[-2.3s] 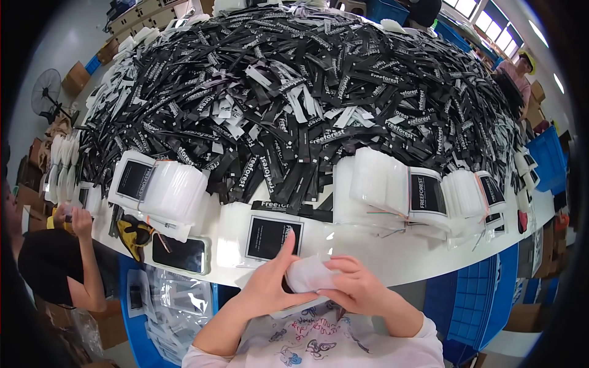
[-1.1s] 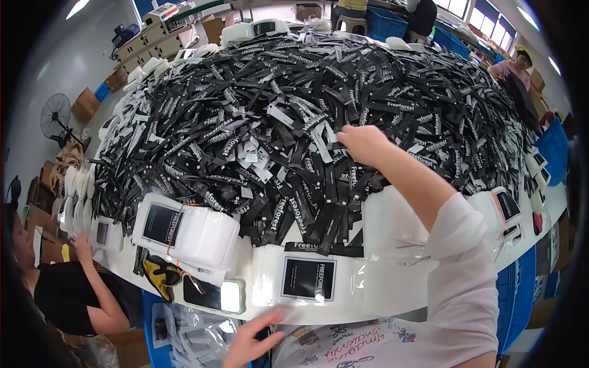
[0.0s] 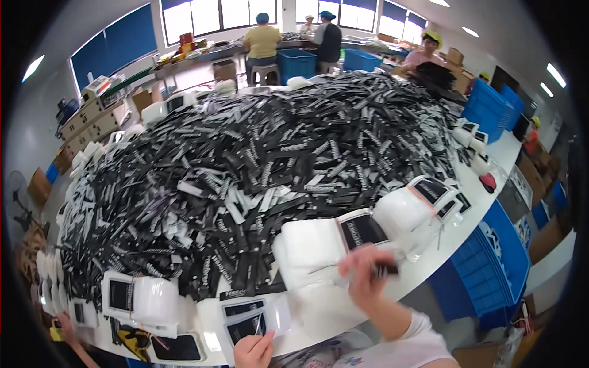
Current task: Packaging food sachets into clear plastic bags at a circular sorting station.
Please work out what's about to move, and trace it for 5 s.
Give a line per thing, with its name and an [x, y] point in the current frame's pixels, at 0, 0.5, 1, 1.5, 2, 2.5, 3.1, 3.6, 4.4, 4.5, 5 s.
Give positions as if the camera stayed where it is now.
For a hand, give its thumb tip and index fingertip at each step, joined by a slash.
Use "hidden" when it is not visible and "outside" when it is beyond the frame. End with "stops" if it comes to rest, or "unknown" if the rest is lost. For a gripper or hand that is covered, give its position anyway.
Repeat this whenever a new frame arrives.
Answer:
clear plastic bag with black label: [256, 323] [268, 325] [270, 343] [276, 350] [261, 341] [259, 347] [277, 351] hidden hidden hidden hidden
clear plastic bag with black label: [245, 309] [245, 309] [245, 309] [245, 309] [245, 309] [245, 309] [245, 309] [245, 309] [245, 309] [245, 309] [254, 319]
small bunch of black and silver sachets: [384, 269] [333, 299] [294, 335] [299, 343] [318, 341] [303, 346] hidden hidden hidden hidden hidden
small bunch of black and silver sachets: hidden hidden hidden hidden hidden hidden hidden hidden [238, 203] [243, 209] [355, 300]
left hand: [268, 344]/[270, 338] [284, 342]/[286, 338] [296, 349]/[271, 321] [289, 356]/[269, 326] [309, 347]/[285, 320] [311, 357]/[267, 315] [282, 345]/[281, 335] outside [262, 359]/[257, 339] [279, 341]/[273, 318] [277, 341]/[273, 323]
right hand: [359, 260]/[365, 261] [324, 302]/[325, 312] [284, 342]/[285, 328] [288, 360]/[279, 340] [297, 340]/[283, 336] [299, 347]/[296, 331] [297, 343]/[292, 337] [252, 249]/[245, 244] [240, 211]/[254, 210] [241, 215]/[246, 218] [342, 295]/[339, 295]

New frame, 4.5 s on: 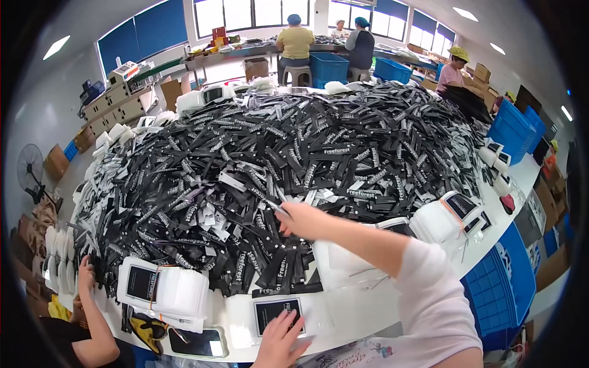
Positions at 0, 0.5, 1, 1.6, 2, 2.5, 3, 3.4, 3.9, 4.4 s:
clear plastic bag with black label: [285, 316] [283, 320] [306, 332] [293, 340] [285, 345] [290, 355] [298, 352] stops
small bunch of black and silver sachets: [279, 210] [379, 305] [356, 316] [337, 335] [336, 344] [341, 349] [364, 332] [349, 333] [337, 335] [329, 337]
left hand: [304, 344]/[301, 320] [300, 343]/[299, 326] [326, 351]/[325, 339] [331, 352]/[319, 324] [326, 353]/[319, 324] [324, 362]/[323, 334] [324, 360]/[311, 325] [334, 358]/[308, 324] [339, 361]/[304, 322] [335, 362]/[310, 323]
right hand: [277, 216]/[281, 219] [368, 300]/[365, 300] [333, 324]/[338, 320] [316, 347]/[320, 337] [316, 352]/[316, 343] [330, 355]/[323, 346] [341, 343]/[343, 336] [345, 335]/[323, 336] [327, 342]/[309, 322] [328, 350]/[328, 342]

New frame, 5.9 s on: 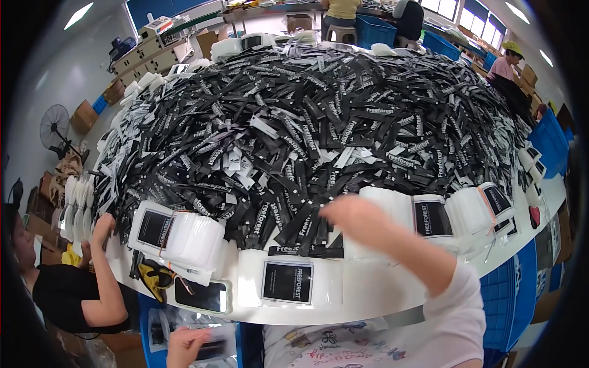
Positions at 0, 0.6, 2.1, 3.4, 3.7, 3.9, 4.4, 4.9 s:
clear plastic bag with black label: [294, 282] [294, 282] [298, 310] [306, 319] [305, 317] [315, 314] [326, 324] [232, 337]
small bunch of black and silver sachets: hidden [337, 159] [352, 319] [352, 312] hidden hidden hidden hidden
left hand: [204, 337]/[204, 332] [181, 351]/[178, 348] [342, 333]/[343, 298] [345, 340]/[323, 293] [340, 336]/[331, 293] [339, 334]/[330, 288] [327, 323]/[326, 303] [227, 343]/[233, 336]
right hand: [335, 220]/[325, 214] [346, 155]/[335, 152] [334, 322]/[339, 308] [337, 319]/[332, 291] [334, 331]/[335, 319] [341, 326]/[340, 316] [343, 312]/[344, 306] [317, 254]/[308, 243]

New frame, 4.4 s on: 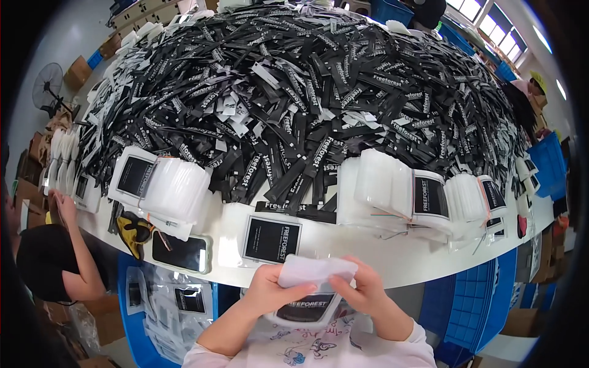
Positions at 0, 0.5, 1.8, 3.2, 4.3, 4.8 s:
clear plastic bag with black label: [309, 293] [208, 298] [195, 303] stops
clear plastic bag with black label: [279, 240] [279, 240] [281, 243] [302, 266] [287, 284] [292, 287]
small bunch of black and silver sachets: hidden hidden [410, 246] [361, 260] [342, 284] [355, 288]
left hand: [312, 291]/[311, 269] [204, 308]/[211, 299] [278, 270]/[283, 256] [309, 298]/[320, 284] [312, 301]/[322, 266] [327, 311]/[294, 261]
right hand: [330, 280]/[331, 274] [306, 214]/[298, 201] [403, 234]/[399, 230] [336, 269]/[349, 271] [322, 288]/[335, 283] [343, 279]/[315, 266]

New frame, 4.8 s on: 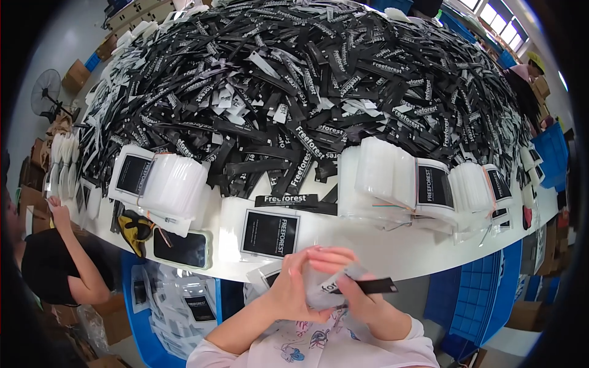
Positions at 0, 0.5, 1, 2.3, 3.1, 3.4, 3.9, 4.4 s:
clear plastic bag with black label: [293, 283] [291, 283] [285, 278] [301, 284] [197, 301] hidden hidden hidden
clear plastic bag with black label: [276, 234] [276, 234] [276, 234] [276, 234] [276, 234] [276, 234] [276, 234] [286, 242]
small bunch of black and silver sachets: [356, 284] [350, 275] [324, 284] hidden hidden hidden hidden hidden
small bunch of black and silver sachets: hidden hidden hidden hidden hidden [284, 99] [286, 125] [312, 147]
left hand: [329, 307]/[293, 258] [329, 310]/[312, 259] [319, 305]/[318, 262] [311, 282]/[271, 225] [199, 304]/[195, 283] [219, 308]/[212, 280] [291, 268]/[295, 249] [288, 268]/[294, 248]
right hand: [343, 275]/[315, 262] [337, 280]/[361, 247] [314, 300]/[319, 276] [320, 281]/[321, 270] [296, 152]/[309, 145] [289, 110]/[291, 102] [296, 132]/[286, 120] [309, 158]/[304, 143]

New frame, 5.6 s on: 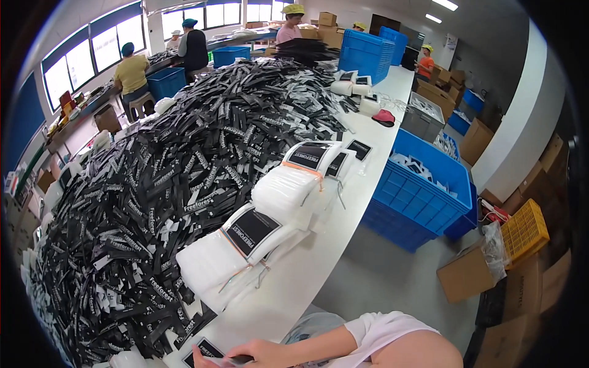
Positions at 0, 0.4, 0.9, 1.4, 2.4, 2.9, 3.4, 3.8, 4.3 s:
clear plastic bag with black label: [221, 362] outside [244, 367] outside outside outside outside outside hidden
small bunch of black and silver sachets: [242, 359] outside [245, 334] [247, 363] hidden hidden hidden hidden hidden
left hand: [256, 362]/[204, 351] outside/[208, 360] [268, 360]/[219, 345] [273, 367]/[213, 350] outside outside outside [243, 364]/[224, 353] outside/[224, 358]
right hand: [239, 367]/[232, 356] outside [238, 341]/[228, 343] [255, 367]/[236, 349] outside/[239, 367] outside [194, 298]/[185, 297] [191, 259]/[183, 263] [149, 271]/[145, 259]

